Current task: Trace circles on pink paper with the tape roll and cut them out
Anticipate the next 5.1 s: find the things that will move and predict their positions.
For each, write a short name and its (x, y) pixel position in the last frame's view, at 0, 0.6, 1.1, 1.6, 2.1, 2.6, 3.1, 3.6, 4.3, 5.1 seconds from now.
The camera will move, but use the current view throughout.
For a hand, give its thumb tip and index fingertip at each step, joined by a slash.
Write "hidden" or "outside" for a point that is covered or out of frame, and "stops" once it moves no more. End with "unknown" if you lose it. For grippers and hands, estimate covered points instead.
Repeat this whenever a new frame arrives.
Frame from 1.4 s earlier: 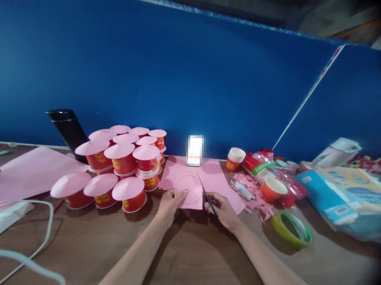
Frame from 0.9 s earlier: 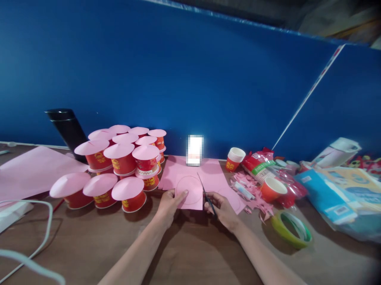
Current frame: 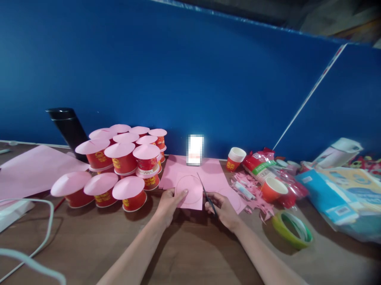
left hand: (188, 190)/(188, 193) (188, 191)/(188, 194) (188, 191)/(188, 193) (179, 183)/(185, 186) (195, 193)/(195, 194) (192, 191)/(190, 195) (195, 192)/(191, 194) (195, 193)/(191, 195) stops

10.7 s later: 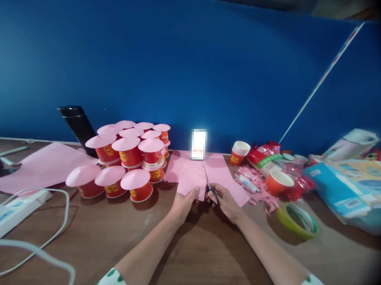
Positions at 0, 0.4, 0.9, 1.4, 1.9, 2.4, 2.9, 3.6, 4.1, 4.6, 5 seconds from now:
left hand: (199, 187)/(197, 190) (200, 187)/(197, 187) (199, 186)/(196, 185) (200, 186)/(196, 185) (199, 186)/(196, 187) (199, 185)/(196, 186) (197, 185)/(195, 181) (198, 186)/(196, 186) (198, 185)/(195, 186) (197, 185)/(194, 182) (198, 185)/(196, 182)

